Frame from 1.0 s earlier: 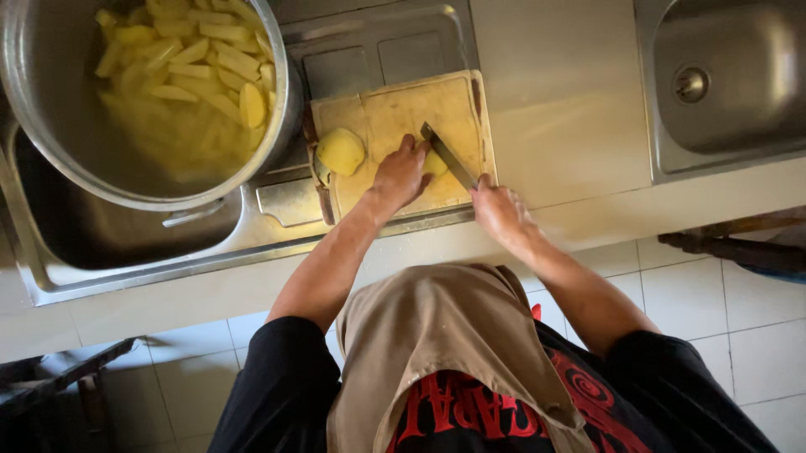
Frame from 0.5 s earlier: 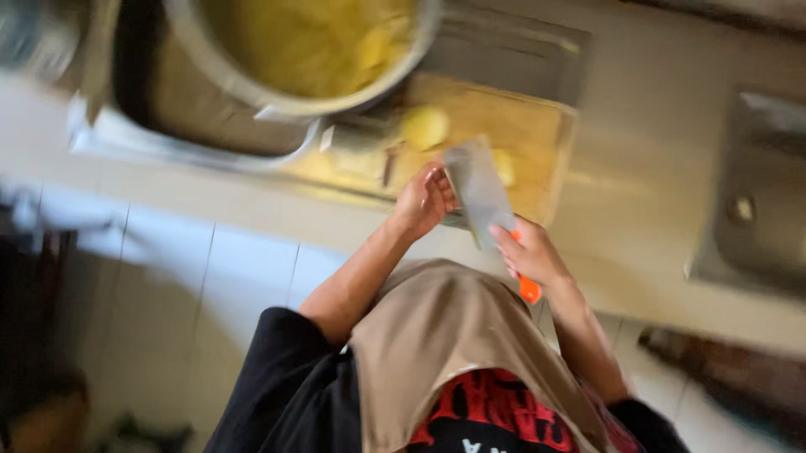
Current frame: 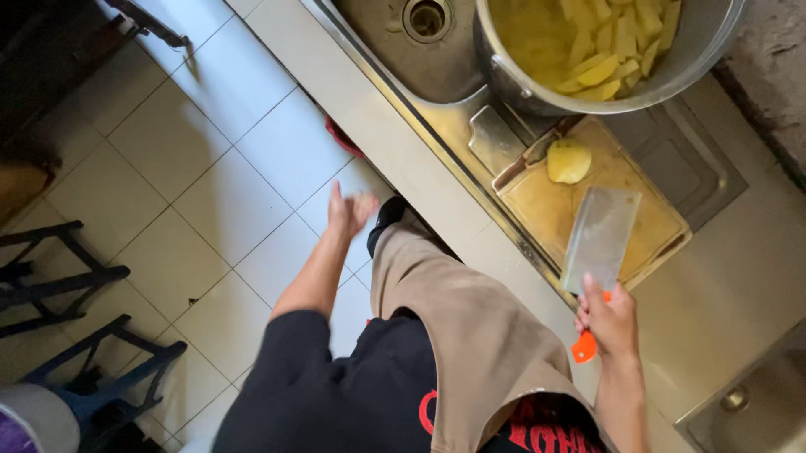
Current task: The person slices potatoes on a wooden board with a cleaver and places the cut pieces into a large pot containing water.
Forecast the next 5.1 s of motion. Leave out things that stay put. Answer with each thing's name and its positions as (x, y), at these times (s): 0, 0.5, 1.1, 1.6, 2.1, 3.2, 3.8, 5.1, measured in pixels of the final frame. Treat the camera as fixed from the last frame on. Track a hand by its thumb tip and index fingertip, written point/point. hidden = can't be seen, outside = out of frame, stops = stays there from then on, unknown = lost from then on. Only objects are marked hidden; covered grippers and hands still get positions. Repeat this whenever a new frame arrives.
cleaver with orange handle: (598, 255) (637, 278) (645, 242) (643, 240) (635, 236) (639, 235) (627, 234) (621, 226)
left hand: (335, 177)/(362, 190) (559, 214)/(574, 178) (598, 229)/(622, 206) (600, 229)/(624, 206) (599, 231)/(617, 207) (600, 230)/(623, 204) (597, 231)/(615, 200) (593, 223)/(611, 200)
right hand: (589, 277)/(587, 278) (623, 295)/(651, 289) (626, 284)/(665, 255) (621, 282)/(662, 253) (613, 285)/(653, 251) (612, 285)/(654, 251) (607, 280)/(643, 246) (597, 282)/(632, 241)

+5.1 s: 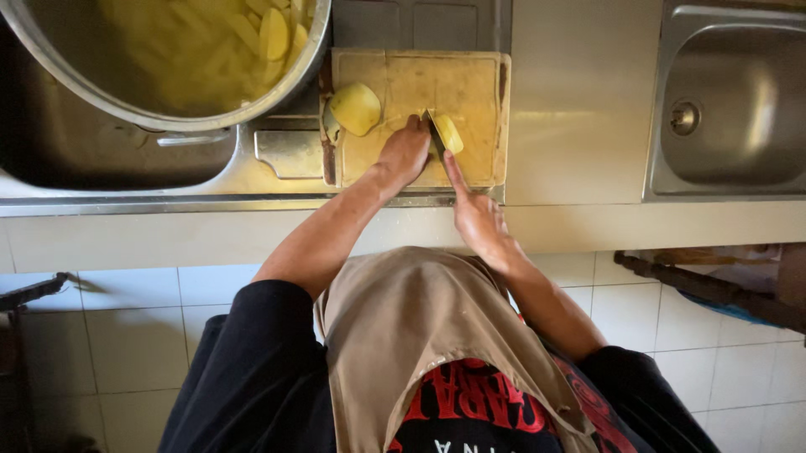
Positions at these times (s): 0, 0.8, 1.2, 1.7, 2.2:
cleaver with orange handle: (440, 147) (435, 148) (433, 149) (460, 201) (496, 184)
left hand: (427, 156)/(423, 127) (413, 150)/(415, 130) (415, 147)/(415, 128) (422, 149)/(416, 118) (368, 196)/(362, 193)
right hand: (466, 203)/(455, 153) (462, 207)/(453, 155) (459, 206)/(448, 157) (479, 236)/(477, 188) (499, 215)/(516, 167)

